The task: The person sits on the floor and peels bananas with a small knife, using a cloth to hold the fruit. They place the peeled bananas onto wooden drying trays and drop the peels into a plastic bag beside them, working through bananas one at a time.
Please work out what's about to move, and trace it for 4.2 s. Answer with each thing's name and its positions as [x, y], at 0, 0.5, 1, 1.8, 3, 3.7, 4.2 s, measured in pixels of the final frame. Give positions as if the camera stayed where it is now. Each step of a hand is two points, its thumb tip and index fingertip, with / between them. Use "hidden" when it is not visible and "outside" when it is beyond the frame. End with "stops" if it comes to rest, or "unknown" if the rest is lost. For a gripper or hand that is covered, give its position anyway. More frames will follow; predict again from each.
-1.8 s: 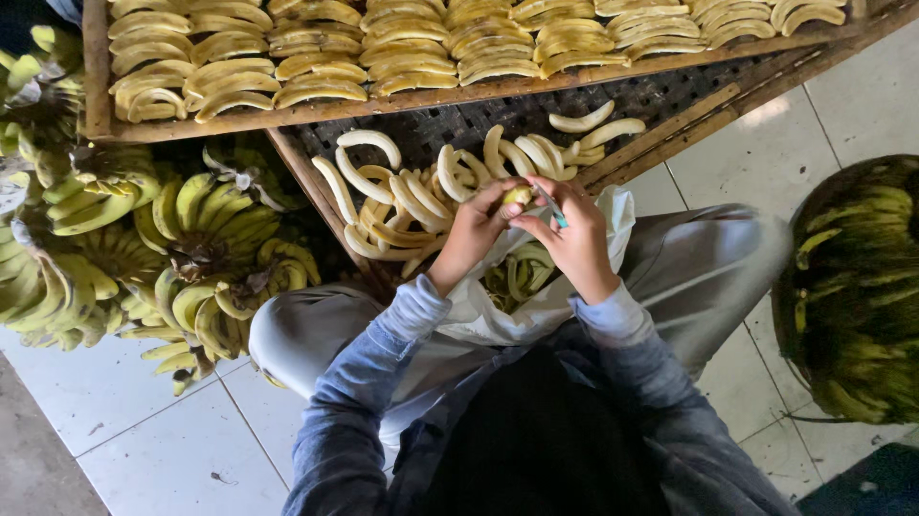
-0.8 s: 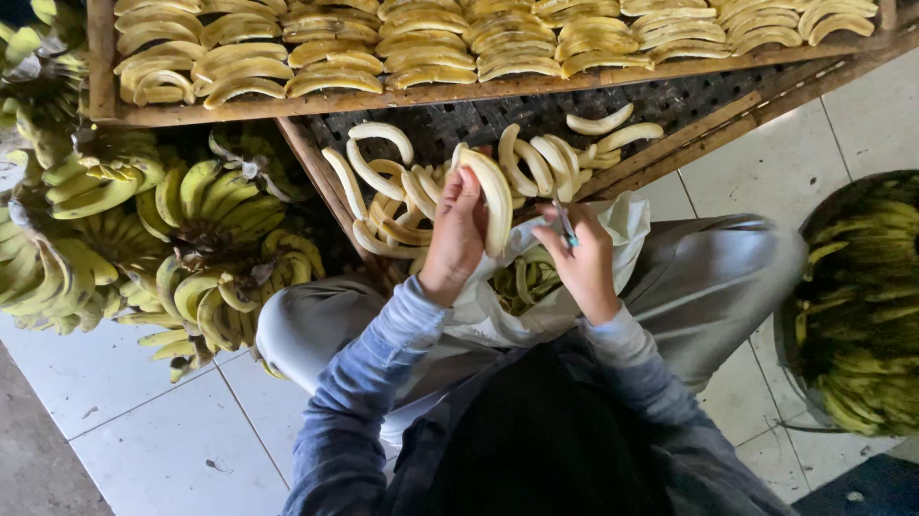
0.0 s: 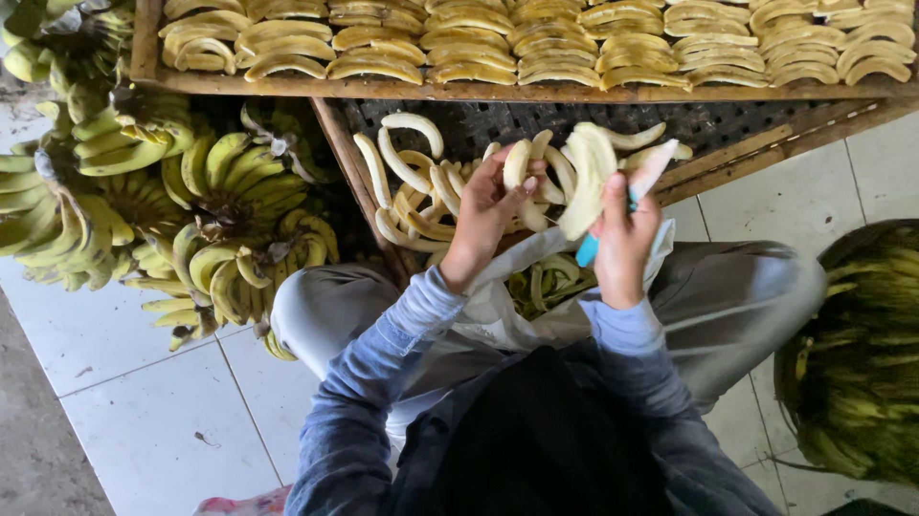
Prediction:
small knife with teal handle: [626, 201] hidden hidden [570, 219] [552, 206] [586, 195] [576, 168]
banana: hidden hidden hidden [513, 187] [517, 195] [550, 173] [520, 150]
left hand: [528, 186]/[523, 151] [296, 99]/[293, 85] [182, 143]/[131, 138] [473, 118]/[496, 136] [517, 161]/[536, 152] [547, 182]/[547, 162] [518, 152]/[520, 130]
right hand: [620, 179]/[607, 197] [556, 286]/[567, 281] [542, 283]/[554, 279] [580, 225]/[596, 189] [543, 214]/[550, 191] [550, 194]/[577, 157] [549, 148]/[545, 143]

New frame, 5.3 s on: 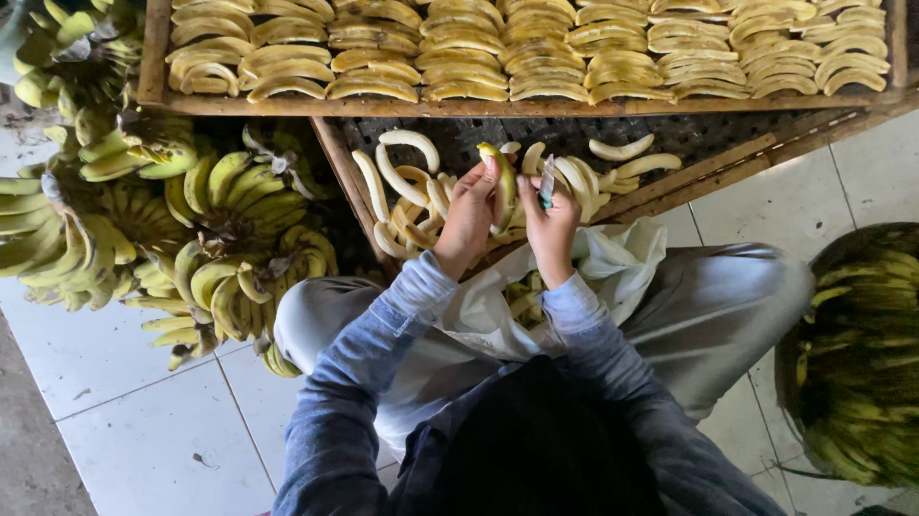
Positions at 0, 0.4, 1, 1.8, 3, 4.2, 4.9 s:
small knife with teal handle: [546, 188] [560, 187] [625, 196] [579, 210] [538, 240] [524, 229] [564, 202]
banana: [501, 182] [513, 164] [468, 148] [536, 188] [488, 148] stops
banana: hidden hidden hidden hidden hidden [242, 169] [497, 162]
left hand: [493, 159]/[513, 158] [521, 180]/[516, 155] [417, 131]/[443, 114] [536, 209]/[534, 176] [183, 135]/[109, 156] [233, 129]/[268, 155] [459, 130]/[485, 121]
right hand: [520, 182]/[526, 180] [522, 173]/[531, 156] [627, 163]/[610, 167] [551, 189]/[545, 188] [515, 234]/[516, 222] [496, 225]/[495, 196] [570, 208]/[578, 168]

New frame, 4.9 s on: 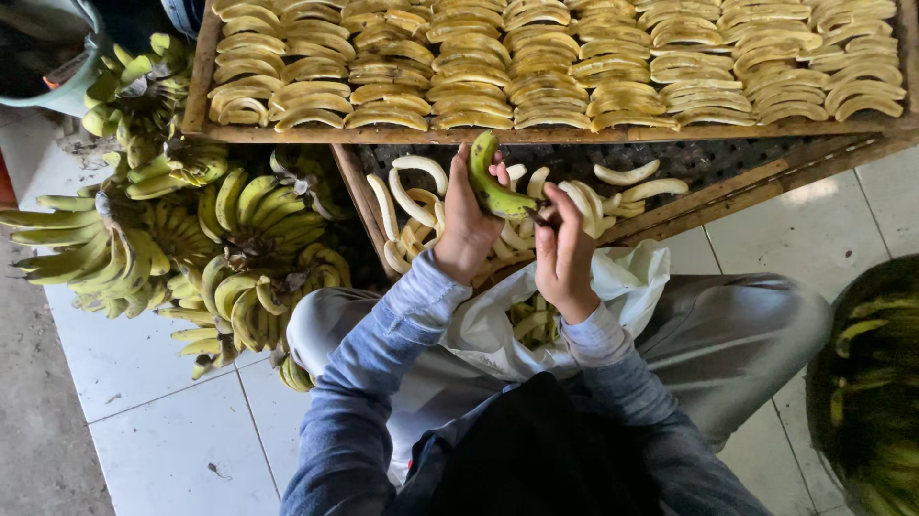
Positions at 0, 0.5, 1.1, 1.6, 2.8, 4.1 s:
small knife with teal handle: [544, 218] [496, 211] hidden hidden [580, 205] [588, 203]
banana: [492, 183] [462, 181] [444, 158] [497, 153] [534, 177] [540, 180]
left hand: [457, 153]/[482, 145] [419, 153]/[456, 152] [420, 155]/[429, 155] [491, 152]/[500, 135] [537, 189]/[524, 158] [547, 197]/[544, 167]
right hand: [550, 223]/[558, 187] [499, 215]/[504, 187] [465, 197]/[477, 174] [491, 180]/[501, 168] [543, 188]/[561, 169] [573, 179]/[565, 176]

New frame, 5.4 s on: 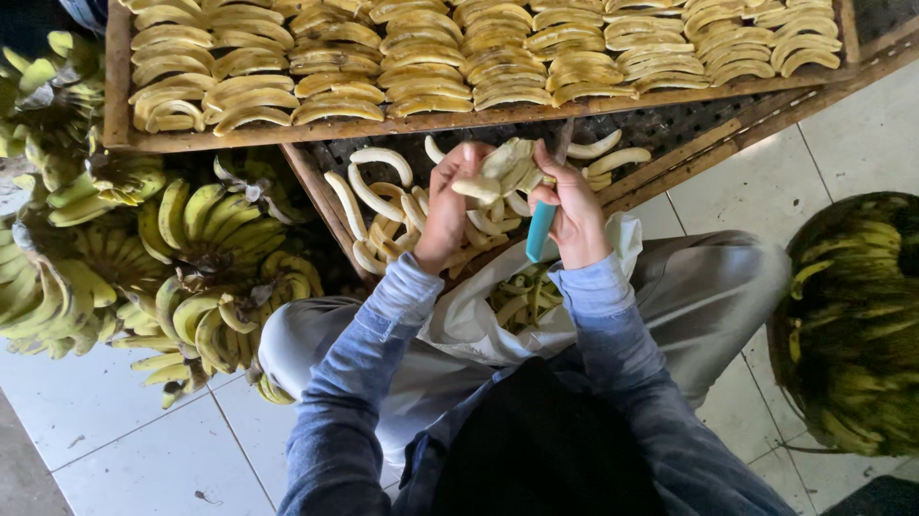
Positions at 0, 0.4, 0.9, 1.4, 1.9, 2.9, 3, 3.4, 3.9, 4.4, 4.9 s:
small knife with teal handle: [550, 193] [538, 203] [616, 273] [531, 183] [568, 175] [551, 282] [547, 279] hidden hidden hidden hidden
banana: [480, 186] [488, 163] [428, 149] [481, 166] [411, 179] [402, 145] stops
small bunch of green bananas: [125, 175] [125, 175] [125, 175] [125, 175] [125, 175] [110, 171] [100, 170] [105, 170] [90, 168] outside [225, 142]
left hand: [468, 149]/[494, 158] [496, 162]/[501, 150] [394, 138]/[420, 124] [493, 177]/[489, 154] [399, 162]/[407, 170] [144, 170]/[76, 186] [142, 160]/[78, 167] [124, 148]/[97, 196] [85, 146]/[57, 171] outside [255, 170]/[228, 140]
right hand: [547, 144]/[542, 164] [560, 142]/[550, 148] [577, 267]/[570, 264] [497, 182]/[508, 169] [539, 185]/[551, 178] [545, 293]/[553, 276] [541, 291]/[549, 274] [515, 280]/[521, 269] [512, 274]/[517, 264] [513, 268]/[519, 259] [512, 283]/[516, 270]

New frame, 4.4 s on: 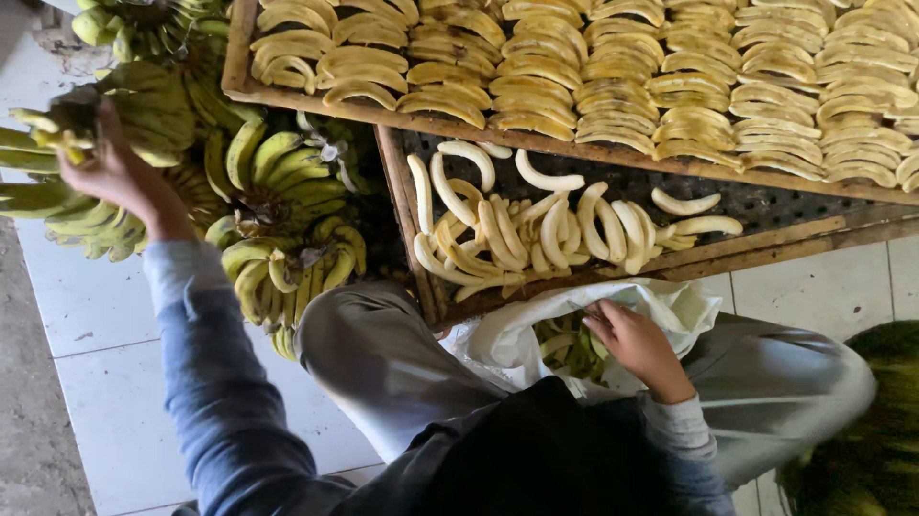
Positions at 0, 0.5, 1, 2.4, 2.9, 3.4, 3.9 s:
small knife with teal handle: hidden hidden hidden hidden [534, 129] [533, 170] [646, 302]
small bunch of green bananas: [83, 122] [375, 146] [386, 101] [389, 127] [437, 151] [442, 93] [470, 54]
banana: hidden hidden hidden hidden hidden [541, 213] [602, 291]
left hand: [93, 96]/[50, 115] [374, 160]/[360, 124] [399, 125]/[391, 91] [427, 129]/[404, 101] [455, 156]/[436, 125] [462, 153]/[473, 125] [485, 114]/[504, 101]
right hand: [588, 322]/[594, 312] [591, 344]/[597, 330] [577, 346]/[583, 330] [523, 156]/[537, 147] [500, 153]/[507, 124] [514, 182]/[537, 156] [613, 292]/[627, 279]

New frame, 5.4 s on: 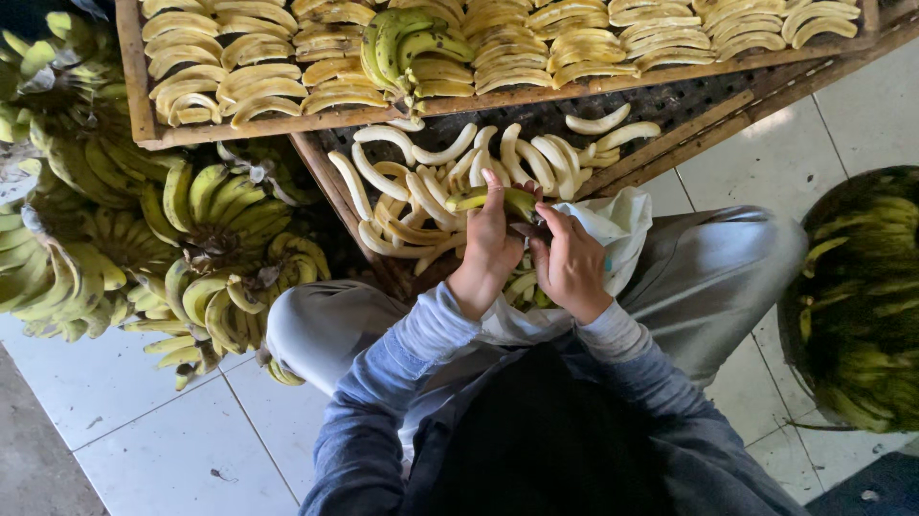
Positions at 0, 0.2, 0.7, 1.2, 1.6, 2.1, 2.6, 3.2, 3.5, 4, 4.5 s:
small knife with teal handle: [534, 229] [532, 223] [511, 212] [645, 245] [596, 229] [583, 205] [590, 220] [657, 229] [583, 238] [440, 19] hidden
small bunch of green bananas: [414, 52] [414, 52] [414, 52] [414, 52] [414, 52] [414, 52] [414, 52] [414, 52] [414, 52] [404, 44] [390, 45]
banana: [495, 201] [494, 202] [478, 179] [505, 206] [532, 201] [532, 194] [521, 186] [511, 197] [496, 195] hidden hidden
left hand: [485, 172]/[509, 180] [487, 177]/[501, 182] [485, 163]/[501, 172] [509, 233]/[511, 190] [538, 209]/[542, 186] [531, 201]/[542, 184] [545, 206]/[536, 177] [507, 182]/[525, 160] [505, 181]/[513, 160] [461, 179]/[439, 141] [461, 174]/[437, 142]
right hand: [534, 238]/[543, 203] [534, 230]/[545, 195] [513, 219]/[526, 195] [641, 259]/[652, 226] [560, 247]/[578, 194] [561, 188]/[560, 194] [573, 190]/[564, 202] [649, 201]/[633, 211] [566, 247]/[566, 230] [433, 46]/[440, 10] [361, 26]/outside

